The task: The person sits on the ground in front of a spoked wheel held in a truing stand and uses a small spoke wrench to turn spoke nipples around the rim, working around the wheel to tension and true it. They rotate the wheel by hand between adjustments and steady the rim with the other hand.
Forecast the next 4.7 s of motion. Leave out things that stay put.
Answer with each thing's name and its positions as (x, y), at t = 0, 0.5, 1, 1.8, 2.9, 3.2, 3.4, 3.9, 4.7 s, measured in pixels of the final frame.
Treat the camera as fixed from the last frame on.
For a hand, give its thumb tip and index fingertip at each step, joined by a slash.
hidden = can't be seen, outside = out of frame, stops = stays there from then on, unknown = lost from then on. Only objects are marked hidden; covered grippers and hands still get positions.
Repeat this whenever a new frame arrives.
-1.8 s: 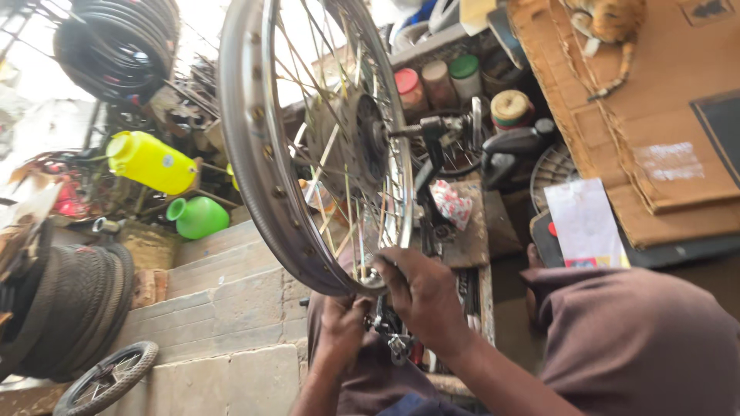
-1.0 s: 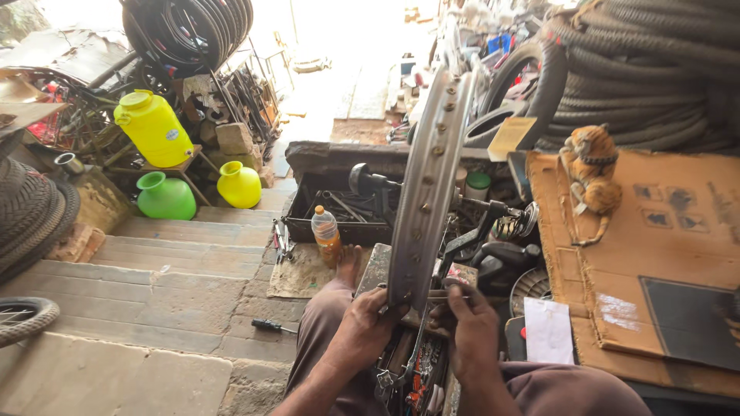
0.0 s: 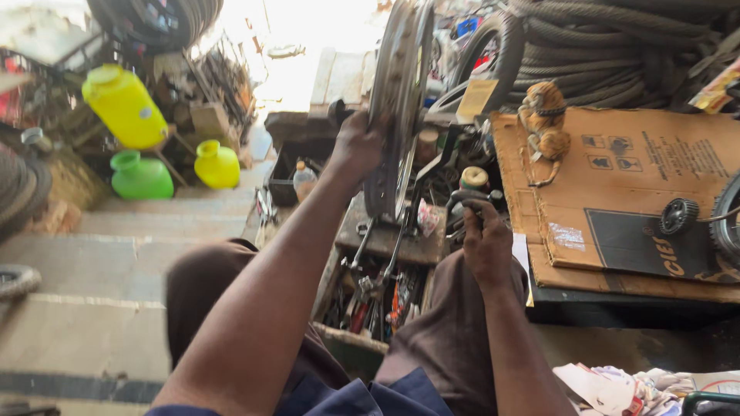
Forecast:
chrome spoked wheel: (397, 110) (396, 107) (393, 105) (380, 119) (355, 122) stops
small metal spoke wrench: (469, 205) (496, 225) (538, 255) (415, 193) (392, 203) (408, 211) (392, 206) (410, 203) (399, 215)
left hand: (391, 107)/(385, 116) (390, 109)/(392, 108) (387, 118)/(393, 125) (379, 223)/(385, 210) (391, 229)/(385, 199) (390, 234)/(387, 198) (392, 233)/(387, 200) (392, 223)/(388, 199) (385, 223)/(388, 202)
right hand: (466, 204)/(466, 194) (492, 217)/(490, 213) (535, 239)/(551, 227) (432, 187)/(427, 183) (403, 200)/(401, 196) (426, 203)/(420, 202) (402, 201)/(401, 197) (426, 199)/(423, 199) (415, 204)/(409, 206)

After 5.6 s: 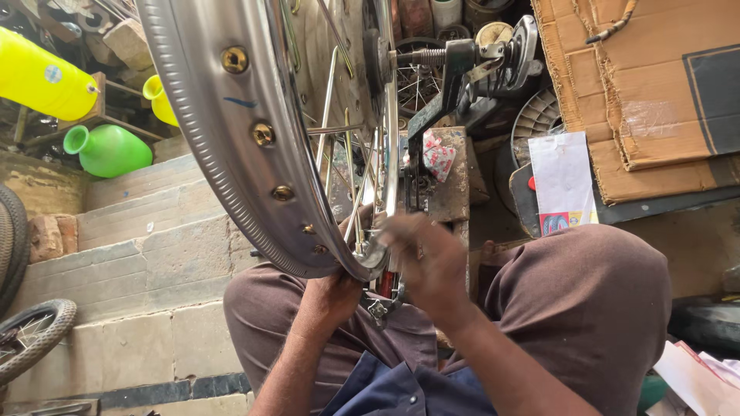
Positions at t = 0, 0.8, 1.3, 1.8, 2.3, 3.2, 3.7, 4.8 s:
chrome spoked wheel: (275, 102) (276, 102) (277, 103) (289, 103) (311, 92) (351, 84) stops
small metal spoke wrench: (377, 245) (375, 250) (376, 249) (379, 242) (383, 241) (419, 207) (420, 213) (410, 229)
left hand: (373, 252)/(367, 212) (373, 257)/(366, 215) (370, 255)/(368, 216) (368, 254)/(372, 230) (365, 245)/(373, 237) (364, 238)/(363, 222) (366, 240)/(361, 220) (367, 247)/(362, 227)
right hand: (393, 227)/(392, 218) (393, 247)/(390, 234) (397, 239)/(393, 235) (397, 234)/(398, 233) (392, 231)/(395, 221) (416, 212)/(419, 204) (410, 216)/(407, 209) (409, 212)/(410, 206)

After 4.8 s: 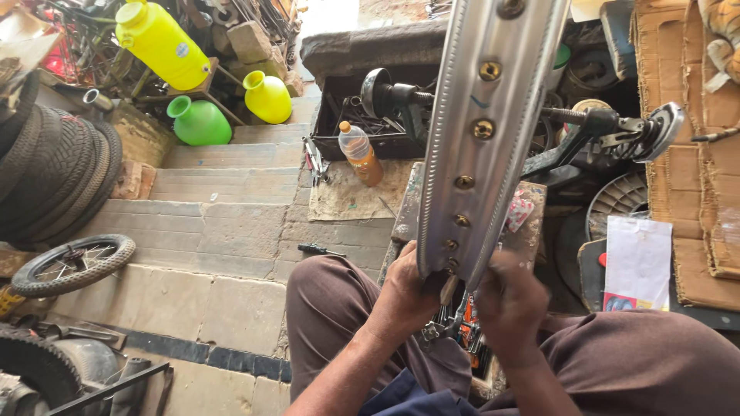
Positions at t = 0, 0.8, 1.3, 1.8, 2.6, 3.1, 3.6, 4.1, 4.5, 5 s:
chrome spoked wheel: (488, 125) (487, 122) (480, 120) (476, 122) (470, 119) (468, 120) (471, 120) (468, 118) (459, 113) (456, 112)
small metal spoke wrench: (493, 270) (509, 253) (502, 253) (501, 258) (499, 255) (506, 255) (507, 254) (504, 253) (490, 256) (490, 257)
left hand: (453, 274)/(456, 255) (449, 269)/(455, 255) (448, 268)/(455, 257) (447, 267)/(456, 260) (449, 271)/(460, 265) (446, 267)/(457, 263) (450, 268)/(459, 262) (444, 271)/(452, 266) (444, 274)/(449, 270) (442, 275)/(446, 270)
right hand: (496, 255)/(498, 249) (510, 246)/(511, 240) (505, 255)/(504, 250) (501, 263)/(501, 256) (515, 238)/(505, 235) (523, 242)/(515, 237) (520, 242)/(512, 235) (516, 249)/(510, 244) (516, 236)/(506, 234) (516, 237)/(505, 235)

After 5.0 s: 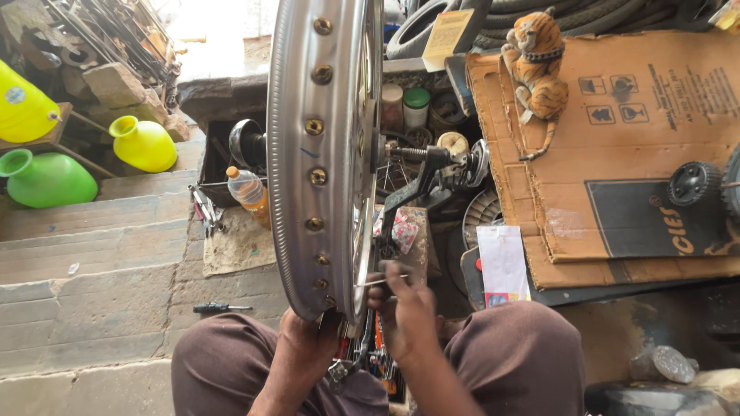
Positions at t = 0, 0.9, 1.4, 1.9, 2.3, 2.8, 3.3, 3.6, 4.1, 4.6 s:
chrome spoked wheel: (325, 156) (329, 150) (330, 154) (319, 158) (305, 158) (302, 156) (299, 159) stops
small metal spoke wrench: (377, 282) (370, 282) (372, 281) (365, 286) (366, 288) (360, 286) (359, 287) (353, 296) (352, 298) (351, 301)
right hand: (395, 261)/(387, 260) (389, 259)/(378, 258) (388, 257)/(378, 256) (390, 260)/(382, 259) (383, 271)/(375, 269) (382, 266)/(379, 265) (383, 264)/(378, 264) (370, 290)/(373, 281) (369, 288)/(371, 281) (366, 294)/(369, 283)

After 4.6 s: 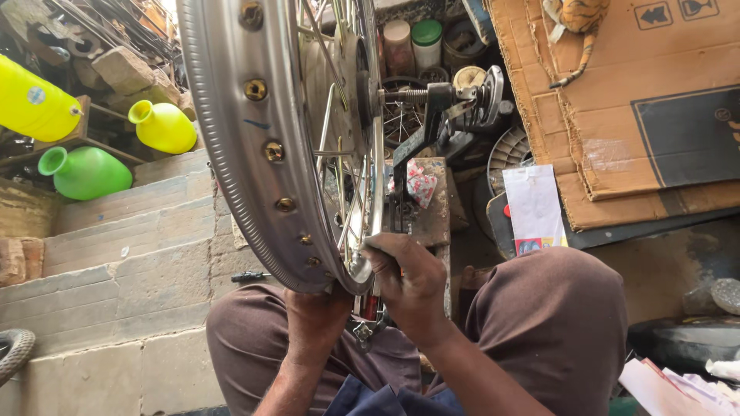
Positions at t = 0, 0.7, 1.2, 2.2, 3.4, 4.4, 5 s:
chrome spoked wheel: (287, 118) (287, 122) (286, 123) (263, 105) (305, 108) (313, 109) (314, 113)
small metal spoke wrench: (363, 260) (370, 248) (370, 249) (368, 275) (367, 266) (374, 259) (377, 244)
left hand: (346, 271)/(348, 267) (349, 270)/(350, 264) (346, 271)/(350, 265) (334, 287)/(328, 271) (346, 284)/(337, 267) (346, 276)/(339, 261) (346, 276)/(339, 264)
right hand: (378, 251)/(380, 239) (395, 220)/(394, 216) (398, 222)/(394, 218) (370, 269)/(368, 257) (375, 263)/(374, 248) (374, 254)/(374, 249) (391, 223)/(380, 207)

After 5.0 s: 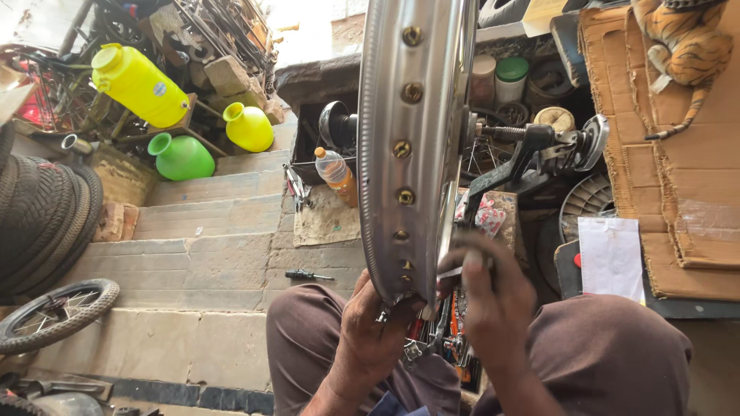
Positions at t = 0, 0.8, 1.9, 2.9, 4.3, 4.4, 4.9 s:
small metal spoke wrench: (451, 273) (455, 260) (457, 259) (449, 264) (453, 275) (447, 262) (459, 274)
right hand: (469, 256)/(459, 238) (486, 239)/(469, 234) (475, 241)/(468, 226) (467, 240)/(457, 233) (459, 264)/(454, 250) (450, 247)/(440, 243) (460, 270)/(458, 250)

